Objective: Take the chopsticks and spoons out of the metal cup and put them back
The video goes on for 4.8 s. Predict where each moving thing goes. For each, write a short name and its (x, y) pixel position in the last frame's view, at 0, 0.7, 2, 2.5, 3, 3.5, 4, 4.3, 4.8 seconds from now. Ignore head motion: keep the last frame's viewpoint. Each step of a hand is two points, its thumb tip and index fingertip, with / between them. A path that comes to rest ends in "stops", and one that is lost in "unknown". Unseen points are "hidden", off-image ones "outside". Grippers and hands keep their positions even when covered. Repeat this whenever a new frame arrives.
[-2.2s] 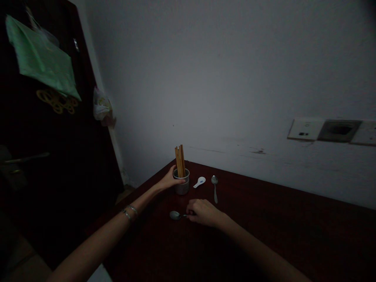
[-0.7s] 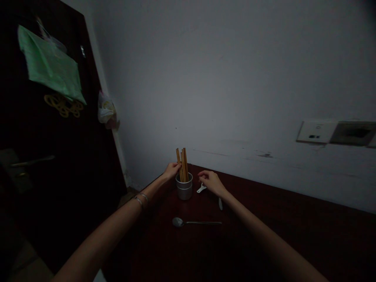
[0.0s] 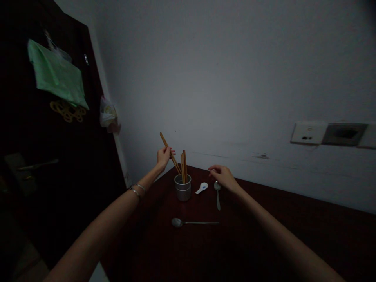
metal tablespoon: (218, 195) (218, 195) (218, 195) (217, 193) (219, 200) (219, 209) stops
light wooden chopstick: (170, 153) (201, 153) hidden hidden hidden (165, 191) stops
light wooden chopstick: (172, 154) (203, 153) (227, 182) (218, 179) stops
left hand: (170, 147)/(172, 149) (206, 140)/(206, 145) unknown
right hand: (212, 172)/(208, 171) (202, 154)/(201, 156) (228, 187)/(228, 188) (216, 192)/(221, 194) (218, 200)/(219, 202) (216, 204)/(221, 209) (209, 189)/(209, 191) (191, 171)/(191, 168) (185, 168)/(186, 170)

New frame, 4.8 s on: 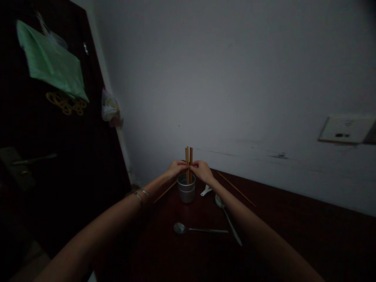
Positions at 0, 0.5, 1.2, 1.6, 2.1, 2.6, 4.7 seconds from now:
light wooden chopstick: hidden (184, 151) (141, 194) (157, 189) (167, 192) (169, 199) (169, 199)
light wooden chopstick: hidden (182, 154) (144, 188) (155, 186) (162, 191) (152, 207) (149, 223)
dark wooden chopstick: hidden (198, 154) (244, 196) (241, 207) (234, 202) stops
dark wooden chopstick: hidden (200, 155) (247, 197) (248, 212) (238, 204) (254, 225) (262, 240)
left hand: (190, 168)/(189, 167) (185, 148)/(184, 147) (155, 179)/(155, 180) (162, 186)/(161, 188) (167, 185)/(166, 185) (155, 196)/(154, 185) (189, 197)/(182, 176)
right hand: (190, 167)/(191, 168) (198, 151)/(198, 153) (235, 180)/(236, 183) (230, 195)/(230, 197) (228, 191)/(231, 194) (239, 202)/(242, 205) (251, 220)/(258, 230)

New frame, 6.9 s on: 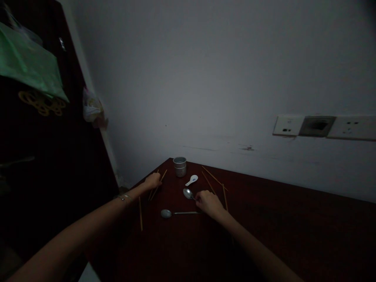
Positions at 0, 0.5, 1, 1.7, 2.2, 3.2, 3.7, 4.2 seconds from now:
white ceramic spoon: (192, 180) (192, 180) (192, 180) (192, 180) (192, 180) (190, 177) (166, 181) hidden
long thin-handled metal spoon: (182, 213) (182, 213) (182, 213) (183, 214) (172, 219) (169, 220) stops
light wooden chopstick: (159, 185) (163, 201) (167, 211) stops
dark wooden chopstick: (226, 203) (226, 203) (226, 203) (226, 203) (226, 203) (228, 225) (223, 216) (221, 211)
left hand: (161, 184)/(160, 182) (164, 199)/(162, 199) (170, 188)/(169, 190) (177, 218)/(177, 218) (168, 221)/(165, 222) (186, 179)/(184, 176) (156, 180)/(158, 183) unknown
right hand: (199, 202)/(197, 202) (197, 201)/(194, 198) (218, 195)/(213, 194) (206, 211)/(203, 208) (206, 200)/(203, 196) (223, 204)/(221, 197) (218, 199)/(217, 193) (217, 194)/(218, 189)

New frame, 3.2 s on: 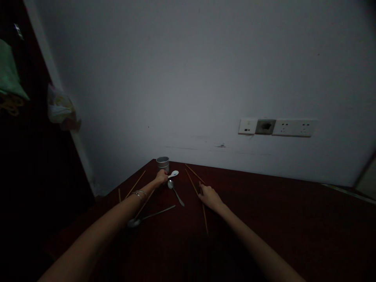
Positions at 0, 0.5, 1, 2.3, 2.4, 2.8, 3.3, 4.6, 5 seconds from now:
white ceramic spoon: (173, 175) (150, 180) hidden (141, 185) stops
dark wooden chopstick: (204, 208) (200, 203) (199, 199) (183, 204) (186, 201) stops
left hand: (169, 178)/(168, 175) (139, 181)/(141, 183) unknown
right hand: (201, 194)/(200, 189) (198, 191)/(197, 187) (197, 187)/(198, 183) (189, 194)/(188, 182) (190, 194)/(189, 181) (209, 189)/(207, 182) (250, 199)/(247, 190) (267, 211)/(267, 205) (267, 211)/(267, 205)

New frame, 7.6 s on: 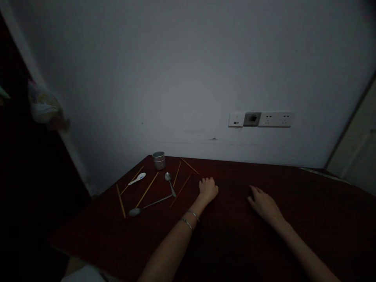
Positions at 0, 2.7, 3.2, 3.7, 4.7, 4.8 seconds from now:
light wooden chopstick: (147, 190) (146, 193) (147, 192) (147, 191) (165, 163) (174, 158)
light wooden chopstick: (132, 180) (131, 180) (131, 180) (135, 170) (145, 146) (156, 147)
left hand: (216, 185)/(213, 182) (139, 176)/(137, 177) (140, 175)/(138, 177) unknown
right hand: (249, 195)/(249, 186) (148, 185)/(151, 180) (151, 185)/(152, 180) (149, 184)/(152, 180) (167, 156)/(172, 151) (176, 153)/(182, 148)

